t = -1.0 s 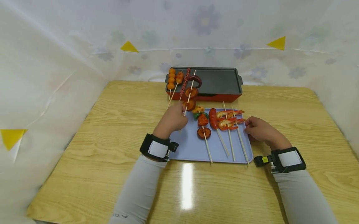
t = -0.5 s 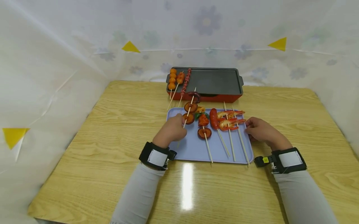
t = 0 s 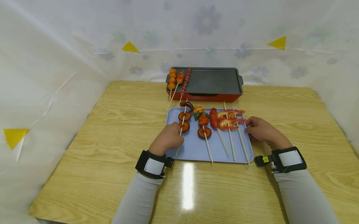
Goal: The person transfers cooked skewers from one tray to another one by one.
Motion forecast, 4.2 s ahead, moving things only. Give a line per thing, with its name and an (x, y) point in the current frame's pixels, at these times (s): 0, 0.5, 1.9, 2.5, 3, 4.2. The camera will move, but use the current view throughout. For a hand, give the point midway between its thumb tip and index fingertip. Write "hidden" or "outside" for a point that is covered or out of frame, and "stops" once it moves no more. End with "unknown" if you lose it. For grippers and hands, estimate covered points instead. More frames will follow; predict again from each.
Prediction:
mushroom and sausage skewer: (185, 116) (185, 119) (193, 118) stops
left hand: (179, 138) (182, 141) (191, 135) (195, 111) (198, 112) (181, 101)

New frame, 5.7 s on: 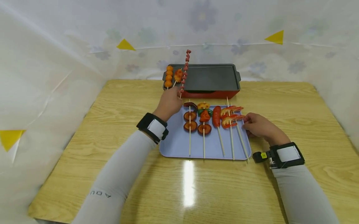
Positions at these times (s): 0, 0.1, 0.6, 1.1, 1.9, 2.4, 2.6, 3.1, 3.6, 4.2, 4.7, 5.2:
thin red meat skewer: (186, 71) (185, 70) (182, 84) (182, 98) (178, 114) (178, 120) (181, 122) stops
left hand: (180, 99) (180, 99) (177, 112) (173, 126) (172, 141) (175, 144) (177, 146) (179, 145) (181, 125) (176, 116) (169, 96) (165, 94)

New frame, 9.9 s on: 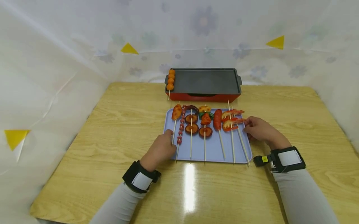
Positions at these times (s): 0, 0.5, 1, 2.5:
left hand: (174, 141) (178, 142) (178, 142) (173, 88)

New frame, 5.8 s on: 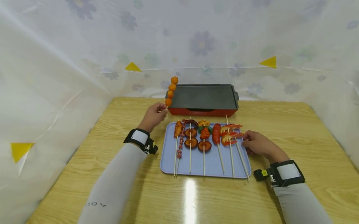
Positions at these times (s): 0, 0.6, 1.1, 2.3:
orange meatball skewer: (171, 91) (165, 95) (166, 106) (170, 130)
left hand: (168, 109) (165, 114) (165, 125) (167, 149)

